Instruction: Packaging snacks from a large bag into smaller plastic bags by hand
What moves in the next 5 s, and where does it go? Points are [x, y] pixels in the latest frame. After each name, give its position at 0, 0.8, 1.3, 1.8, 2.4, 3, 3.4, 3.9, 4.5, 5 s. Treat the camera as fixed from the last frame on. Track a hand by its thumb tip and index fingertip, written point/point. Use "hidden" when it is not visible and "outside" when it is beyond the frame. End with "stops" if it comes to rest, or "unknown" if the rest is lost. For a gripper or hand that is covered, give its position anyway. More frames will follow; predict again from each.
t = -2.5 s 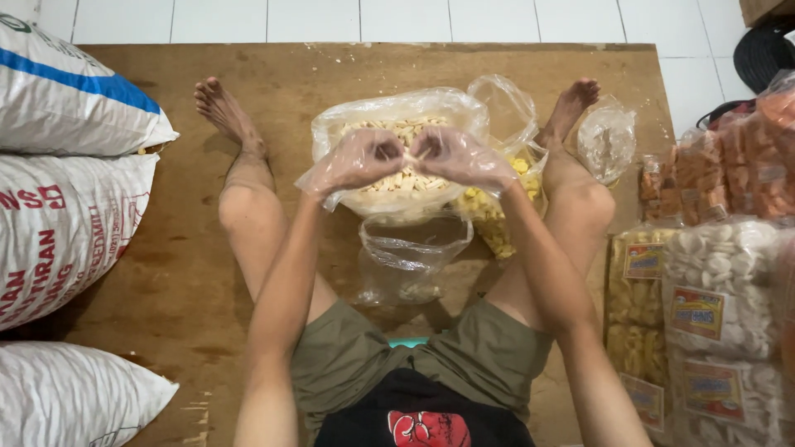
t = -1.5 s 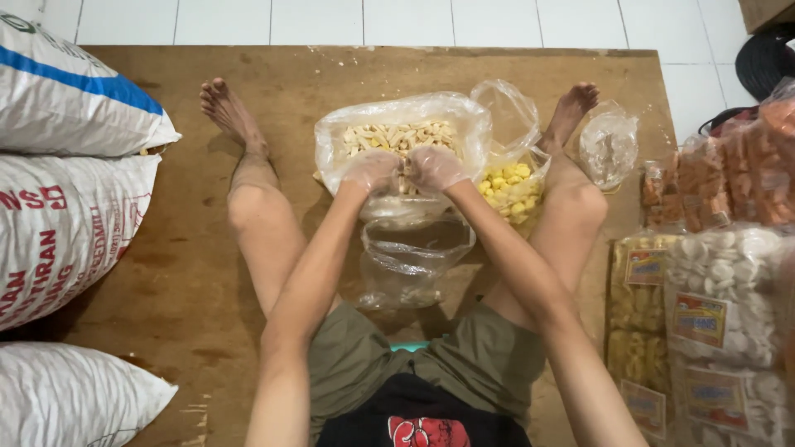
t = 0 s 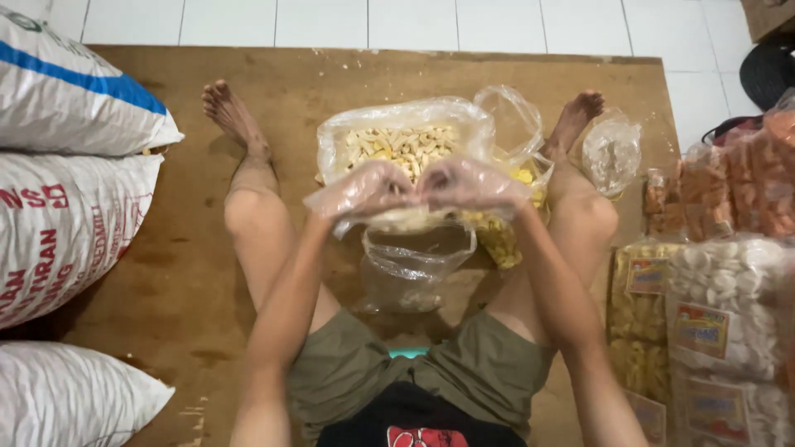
pale snack piece: hidden hidden hidden hidden hidden hidden [404, 159] [410, 179] [417, 205] hidden
left hand: [417, 205]/[412, 204] [397, 177]/[394, 177] [403, 169]/[395, 172] [418, 193]/[409, 189] [403, 177]/[405, 161] [400, 188]/[395, 184] [392, 164]/[386, 169] [405, 189]/[407, 194] [415, 214]/[418, 210] [394, 179]/[385, 175]
right hand: [421, 209]/[416, 199] [412, 179]/[408, 170] [397, 167]/[404, 159] [412, 189]/[419, 181] [416, 214]/[408, 202] [406, 189]/[405, 190] [406, 183]/[412, 179] [411, 180]/[415, 177] [423, 221]/[422, 215] [426, 187]/[420, 178]

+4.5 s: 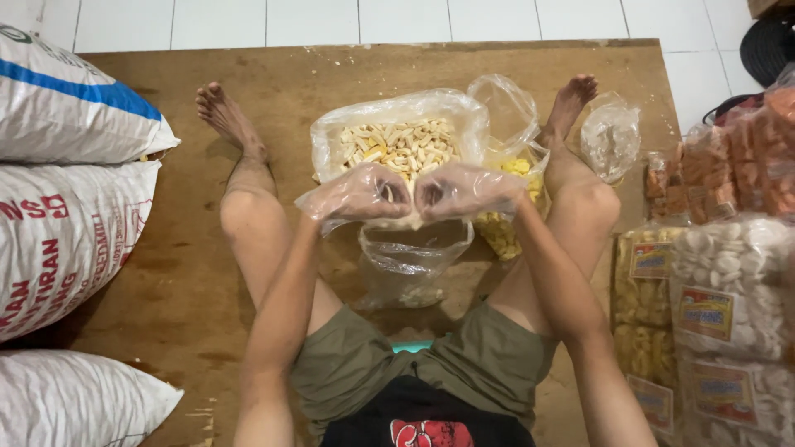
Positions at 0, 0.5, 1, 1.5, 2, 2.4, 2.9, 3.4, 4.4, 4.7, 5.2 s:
pale snack piece: hidden hidden hidden hidden [396, 149] [411, 183] [414, 241] hidden hidden hidden hidden
pale snack piece: hidden hidden hidden hidden hidden hidden hidden hidden hidden [386, 171] [403, 156]
left hand: [410, 208]/[413, 204] [389, 175]/[380, 171] [394, 173]/[386, 171] [392, 168]/[386, 165] [394, 156]/[390, 155] [414, 185]/[404, 189] [390, 191]/[393, 181] [388, 181]/[390, 181] [379, 178]/[373, 175] [376, 181]/[377, 178] [394, 163]/[389, 169]
right hand: [418, 215]/[418, 209] [422, 182]/[416, 172] [393, 173]/[398, 169] [389, 177]/[393, 171] [399, 166]/[402, 166] [409, 193]/[417, 203] [414, 231]/[419, 224] [413, 193]/[414, 184] [393, 197]/[393, 191] [395, 191]/[394, 184] [395, 169]/[399, 156]

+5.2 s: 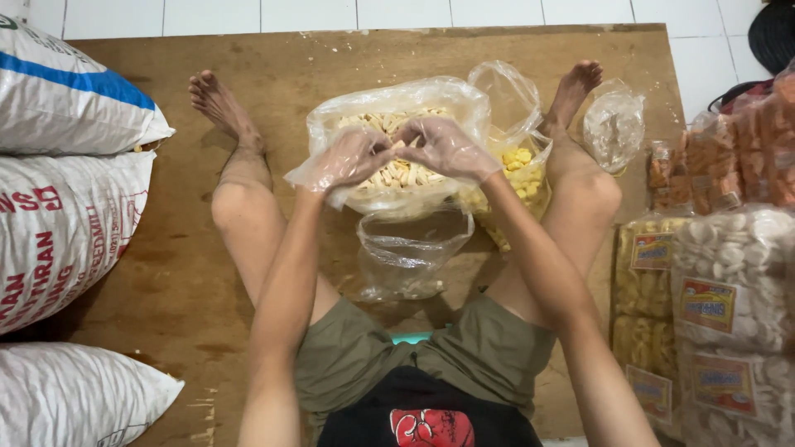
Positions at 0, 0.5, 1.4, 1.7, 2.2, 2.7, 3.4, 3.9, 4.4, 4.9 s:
pale snack piece: [400, 147] [424, 230] hidden hidden hidden hidden hidden hidden hidden hidden
left hand: [390, 154]/[386, 160] [406, 200]/[409, 198] [394, 179]/[389, 173] [397, 160]/[391, 158] [411, 201]/[410, 197] [381, 169]/[384, 170] [388, 168]/[383, 169] [398, 166]/[397, 162] [396, 174]/[395, 172] [375, 161]/[388, 164]
right hand: [391, 160]/[396, 147] [422, 227]/[422, 218] [401, 175]/[403, 171] [400, 161]/[403, 160] [414, 199]/[419, 192] [425, 169]/[423, 166] [401, 173]/[403, 179] [414, 164]/[411, 160] [421, 205]/[416, 196] [428, 164]/[425, 157]

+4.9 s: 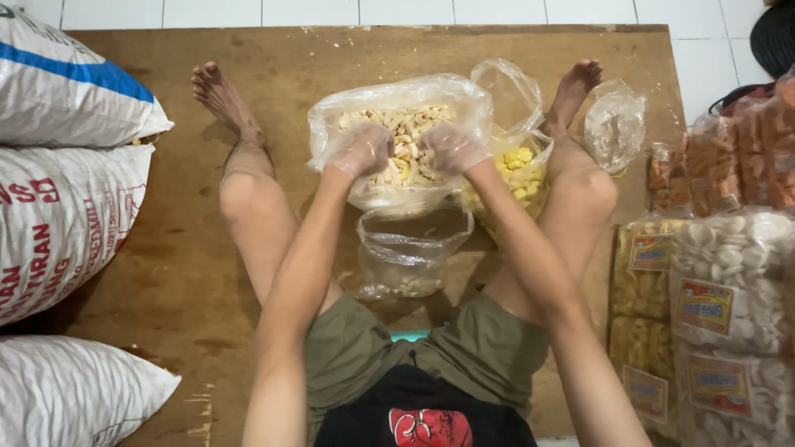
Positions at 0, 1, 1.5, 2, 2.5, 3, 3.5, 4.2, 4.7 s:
pale snack piece: hidden [404, 153] [408, 217] hidden hidden hidden hidden hidden hidden
left hand: [377, 160]/[390, 164] [399, 165]/[395, 165] [399, 176]/[398, 169] [387, 168]/[381, 167] [385, 160]/[378, 163] [393, 180]/[390, 176] [390, 169]/[386, 168] [399, 180]/[395, 176] [405, 165]/[403, 160]
right hand: [430, 164]/[427, 157] [407, 159]/[403, 144] [418, 210]/[414, 204] [404, 175]/[402, 175] [389, 168]/[392, 161] [399, 184]/[399, 173] [412, 183]/[409, 177] [419, 177]/[425, 174] [418, 167]/[416, 164]

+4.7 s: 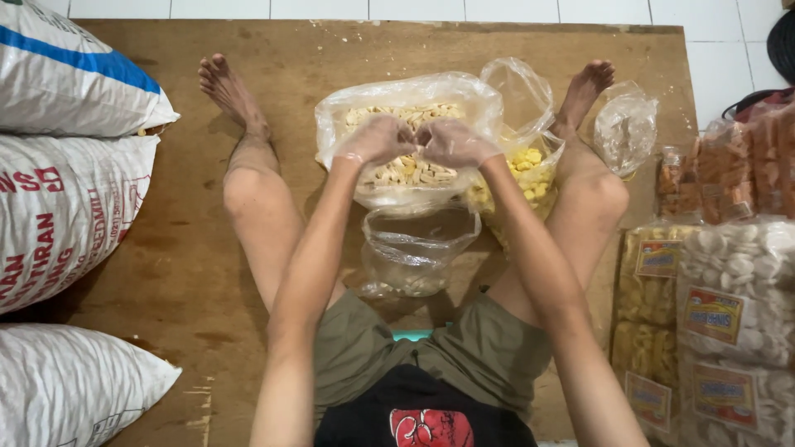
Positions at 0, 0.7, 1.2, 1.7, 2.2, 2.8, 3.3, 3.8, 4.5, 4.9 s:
pale snack piece: [419, 149] [417, 210] hidden hidden hidden hidden hidden hidden hidden hidden
left hand: [413, 160]/[410, 155] [395, 165]/[400, 154] [390, 167]/[386, 160] [396, 162]/[388, 157] [410, 171]/[393, 167] [388, 151]/[397, 153] [412, 167]/[406, 165] [414, 159]/[411, 156] [420, 167]/[417, 167] [394, 157]/[390, 159]
right hand: [425, 162]/[424, 159] [415, 206]/[414, 196] [407, 177]/[406, 175] [398, 172]/[401, 164] [415, 171]/[412, 164] [424, 175]/[426, 157] [413, 158]/[420, 156] [423, 171]/[417, 159] [429, 188]/[419, 181] [415, 169]/[412, 164]

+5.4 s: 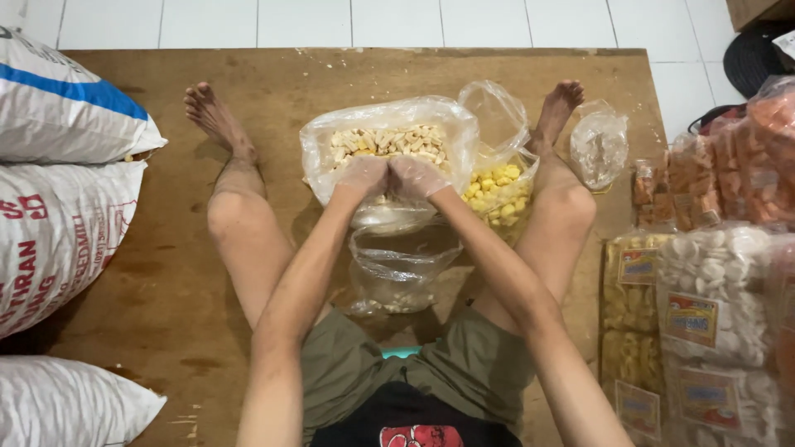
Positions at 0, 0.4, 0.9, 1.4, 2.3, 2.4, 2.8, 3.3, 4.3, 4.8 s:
pale snack piece: hidden [388, 147] [403, 183] [410, 233] hidden hidden hidden hidden hidden hidden
left hand: [384, 181]/[380, 180] [387, 163]/[390, 148] [399, 190]/[400, 170] [404, 230]/[404, 217] [395, 199]/[391, 195] [395, 199]/[390, 194] [393, 190]/[383, 191] [394, 203]/[389, 182] [394, 206]/[389, 199] [403, 184]/[393, 183]
right hand: [380, 189]/[388, 180] [386, 170]/[390, 157] [407, 200]/[409, 184] [417, 233]/[417, 218] [412, 192]/[419, 190] [413, 198]/[417, 191] [403, 187]/[394, 184] [402, 198]/[398, 179] [400, 185]/[407, 179] [401, 185]/[403, 180]

